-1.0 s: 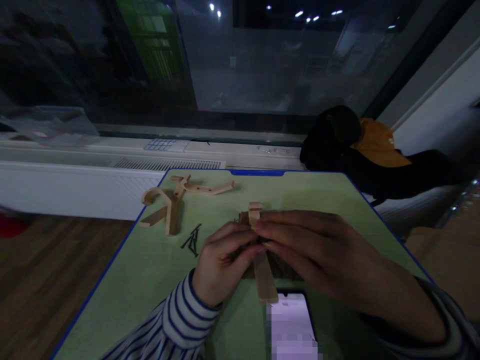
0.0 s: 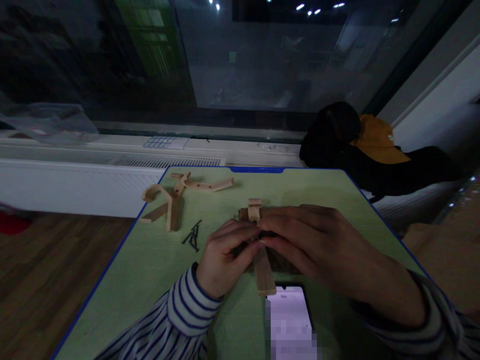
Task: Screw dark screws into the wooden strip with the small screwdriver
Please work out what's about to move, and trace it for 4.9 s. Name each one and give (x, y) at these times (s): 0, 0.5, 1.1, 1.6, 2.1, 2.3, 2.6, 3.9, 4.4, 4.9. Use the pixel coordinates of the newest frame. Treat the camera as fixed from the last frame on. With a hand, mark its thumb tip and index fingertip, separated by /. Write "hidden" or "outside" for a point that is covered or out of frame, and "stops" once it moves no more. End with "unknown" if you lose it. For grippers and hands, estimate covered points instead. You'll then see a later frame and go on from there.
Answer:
right hand: (270, 245)/(258, 231) (274, 243)/(251, 223) (270, 243)/(252, 216) (270, 239)/(254, 221) (271, 241)/(253, 224) (269, 242)/(255, 221) (271, 244)/(252, 210) (269, 240)/(254, 220) (273, 241)/(253, 213) (281, 248)/(256, 227)

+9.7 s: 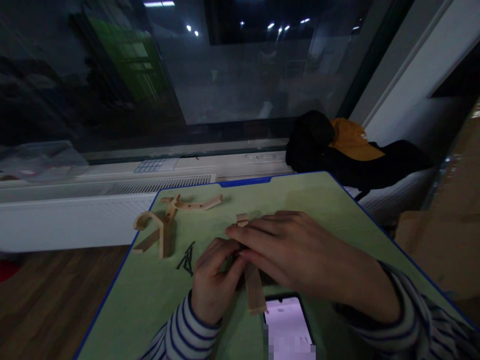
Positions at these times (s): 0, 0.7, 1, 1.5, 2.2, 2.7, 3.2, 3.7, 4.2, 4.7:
small dark screwdriver: (243, 247) (247, 241) (245, 245) (246, 242) (248, 242) (246, 245) (245, 244) (244, 245) (247, 237) (243, 241)
right hand: (247, 254)/(230, 237) (249, 251)/(240, 235) (249, 254)/(231, 235) (248, 253)/(237, 236) (252, 250)/(239, 235) (248, 253)/(236, 237) (247, 256)/(237, 243) (246, 255)/(228, 235) (247, 244)/(243, 238) (243, 251)/(229, 231)

